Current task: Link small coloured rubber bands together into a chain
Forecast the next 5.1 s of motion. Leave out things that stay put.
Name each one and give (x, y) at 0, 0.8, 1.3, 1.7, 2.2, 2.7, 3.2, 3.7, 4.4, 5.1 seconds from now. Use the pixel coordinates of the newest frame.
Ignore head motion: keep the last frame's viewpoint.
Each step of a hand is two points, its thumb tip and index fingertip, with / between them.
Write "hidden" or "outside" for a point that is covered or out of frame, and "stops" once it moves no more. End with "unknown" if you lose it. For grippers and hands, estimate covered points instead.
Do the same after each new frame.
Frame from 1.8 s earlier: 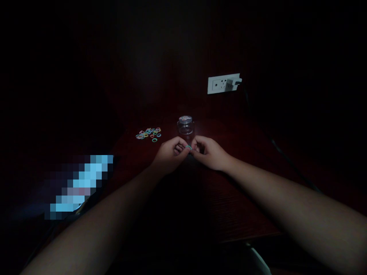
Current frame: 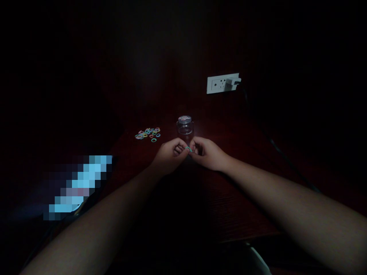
right hand: (191, 156)/(193, 153) (191, 155)/(193, 153) (192, 152)/(192, 151) (193, 150)/(192, 150) (191, 150)/(193, 150) (190, 150)/(194, 150) (190, 150)/(195, 150) (190, 150)/(196, 150) (190, 149)/(194, 150) (192, 147)/(192, 150)

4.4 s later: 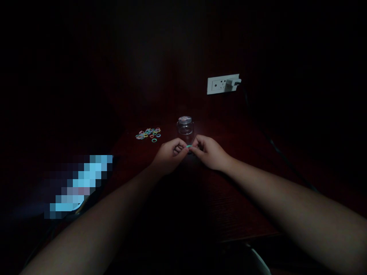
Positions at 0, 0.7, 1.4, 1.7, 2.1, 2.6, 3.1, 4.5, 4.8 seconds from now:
green rubber band: (189, 147) (189, 145) (188, 146) (184, 143) (170, 146) (178, 148) (187, 150) stops
left hand: (189, 150)/(187, 151) (189, 149)/(188, 150) (188, 148)/(186, 150) (183, 145)/(181, 147) (169, 144)/(169, 149) (161, 145)/(159, 153) (185, 152)/(186, 152) stops
right hand: (189, 149)/(193, 151) (191, 148)/(191, 150) (191, 149)/(192, 151) (192, 149)/(192, 151) (194, 147)/(194, 150) (197, 141)/(198, 145) (189, 151)/(190, 152) (189, 153)/(191, 156) (190, 152)/(192, 155)

